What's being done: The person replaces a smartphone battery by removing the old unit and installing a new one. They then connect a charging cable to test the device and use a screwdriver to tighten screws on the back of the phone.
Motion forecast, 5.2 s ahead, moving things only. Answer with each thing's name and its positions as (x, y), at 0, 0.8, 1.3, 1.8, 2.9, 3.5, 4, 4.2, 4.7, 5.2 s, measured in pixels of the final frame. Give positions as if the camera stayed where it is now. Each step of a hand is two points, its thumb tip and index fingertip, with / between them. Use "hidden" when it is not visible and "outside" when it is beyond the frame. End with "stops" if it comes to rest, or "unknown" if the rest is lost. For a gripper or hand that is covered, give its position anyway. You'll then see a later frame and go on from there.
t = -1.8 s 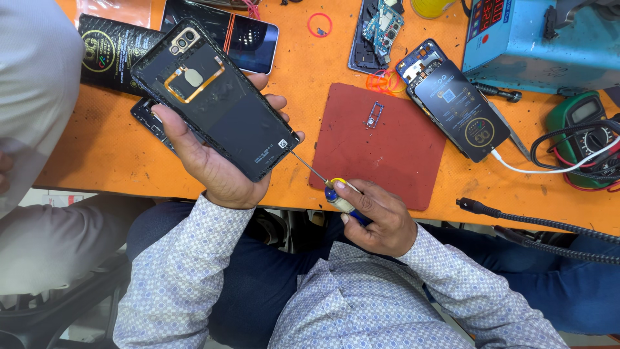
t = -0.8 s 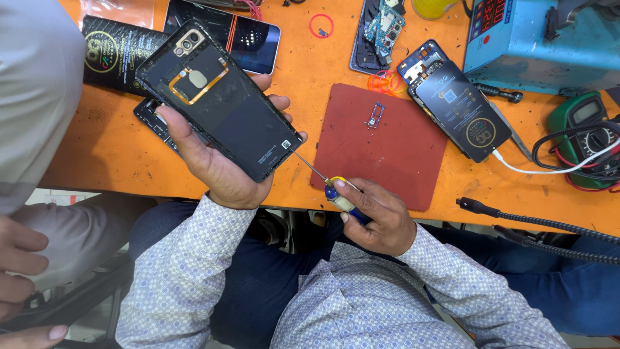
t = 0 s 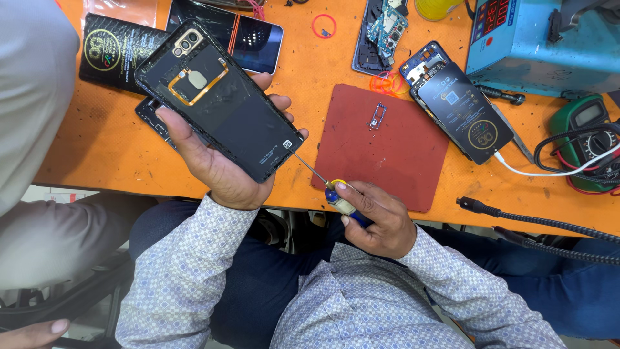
blue and yellow electric screwdriver: (345, 206) (346, 205) (344, 206) (332, 217) (346, 206) (344, 208) (347, 206) (342, 209) (350, 203) (347, 206)
right hand: (350, 217)/(340, 183) (350, 217)/(339, 184) (348, 218)/(338, 186) (340, 229)/(326, 198) (350, 218)/(340, 186) (350, 221)/(338, 188) (352, 219)/(340, 186) (349, 224)/(334, 191) (353, 214)/(344, 182) (352, 218)/(341, 186)

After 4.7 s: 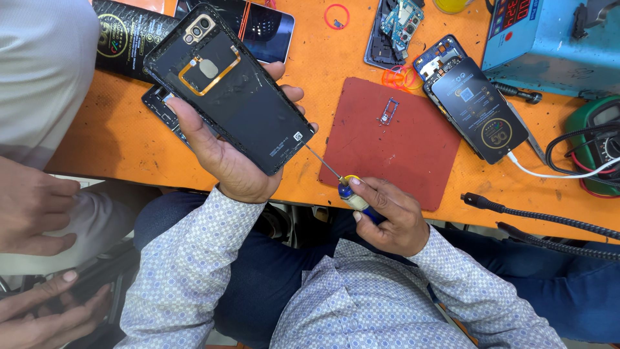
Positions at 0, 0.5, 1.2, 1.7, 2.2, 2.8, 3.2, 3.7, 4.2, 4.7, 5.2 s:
left hand: (166, 109)/(247, 65) (167, 110)/(248, 67) (166, 110)/(246, 67) (167, 107)/(250, 67) (175, 106)/(255, 65) (174, 105)/(255, 67) (172, 104)/(252, 67) (173, 104)/(256, 68) (172, 104)/(253, 66) (173, 105)/(267, 70) (173, 111)/(274, 78)

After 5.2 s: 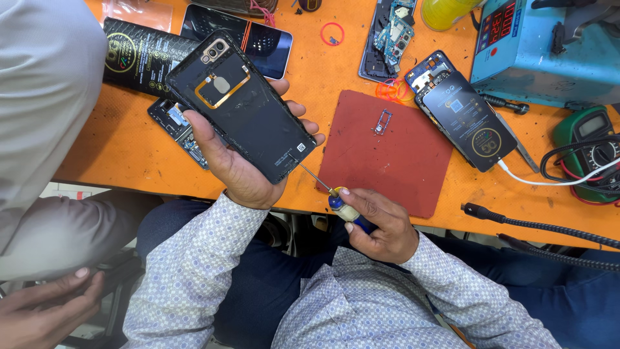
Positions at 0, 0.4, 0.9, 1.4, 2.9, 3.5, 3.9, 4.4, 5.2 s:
black phone back cover: (241, 107) (242, 107) (236, 105) (235, 98) (249, 103) (265, 106) (267, 112) (286, 123) (345, 146)
blue and yellow electric screwdriver: (348, 211) (347, 217) (343, 223) (361, 153) (376, 161) (376, 161) (376, 161) (374, 158) (359, 194)
left hand: (181, 121)/(275, 89) (179, 123)/(276, 90) (173, 121)/(273, 91) (181, 121)/(274, 77) (191, 124)/(291, 85) (210, 113)/(301, 77) (223, 106)/(296, 74) (296, 124)/(298, 96) (373, 186)/(360, 150)
right hand: (354, 224)/(343, 190) (353, 229)/(342, 196) (351, 237)/(334, 210) (359, 167)/(357, 124) (315, 242)/(317, 233) (311, 257)/(322, 251) (317, 261)/(342, 256) (367, 184)/(382, 151) (367, 217)/(378, 187)

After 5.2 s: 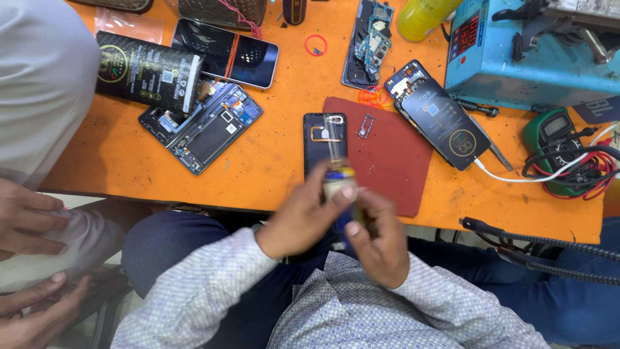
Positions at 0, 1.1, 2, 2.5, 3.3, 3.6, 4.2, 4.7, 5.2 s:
black phone back cover: (325, 155) (325, 155) (325, 155) (327, 158) (270, 131) (282, 145) (303, 163) (287, 166) (284, 168)
blue and yellow electric screwdriver: (343, 199) (315, 331) (367, 246) (388, 232) (401, 233) (380, 235) (342, 237) stops
left hand: (356, 190)/(343, 158) (319, 346)/(327, 315) (361, 250)/(343, 206) (335, 199)/(299, 162) (241, 120)/(232, 108) (224, 118)/(267, 106) (237, 134)/(287, 103) (203, 148)/(279, 108) (199, 148)/(278, 115)
right hand: (353, 222)/(361, 194) (385, 293)/(395, 291) (349, 266)/(343, 228) (377, 243)/(373, 213) (400, 245)/(391, 213) (372, 251)/(371, 210) (344, 254)/(339, 213) (346, 257)/(342, 215) (341, 255)/(336, 219)

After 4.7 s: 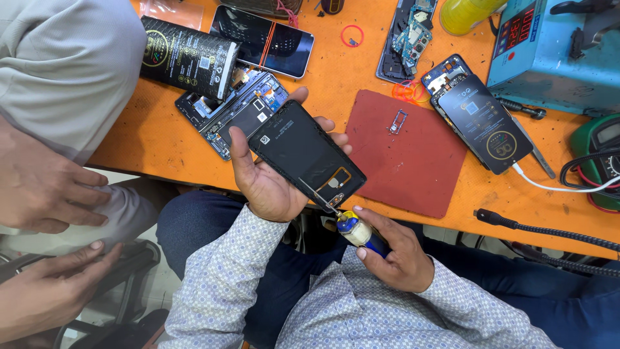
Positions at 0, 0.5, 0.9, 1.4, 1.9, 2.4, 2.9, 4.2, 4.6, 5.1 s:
black phone back cover: (307, 156) (303, 157) (302, 158) (301, 159) (302, 159) (300, 157) (303, 161) (289, 157) stops
blue and yellow electric screwdriver: (359, 234) (355, 235) (355, 236) (355, 237) (356, 238) (352, 238) (349, 243) (355, 246) stops
left hand: (224, 133)/(302, 96) (221, 134)/(300, 104) (218, 135)/(297, 103) (216, 136)/(295, 103) (215, 136)/(296, 103) (218, 147)/(299, 98) (220, 143)/(303, 105) (208, 145)/(289, 103) (212, 145)/(297, 106) (212, 142)/(297, 106)
right hand: (361, 252)/(359, 209) (356, 249)/(353, 213) (357, 251)/(352, 214) (359, 251)/(353, 214) (359, 253)/(353, 215) stops

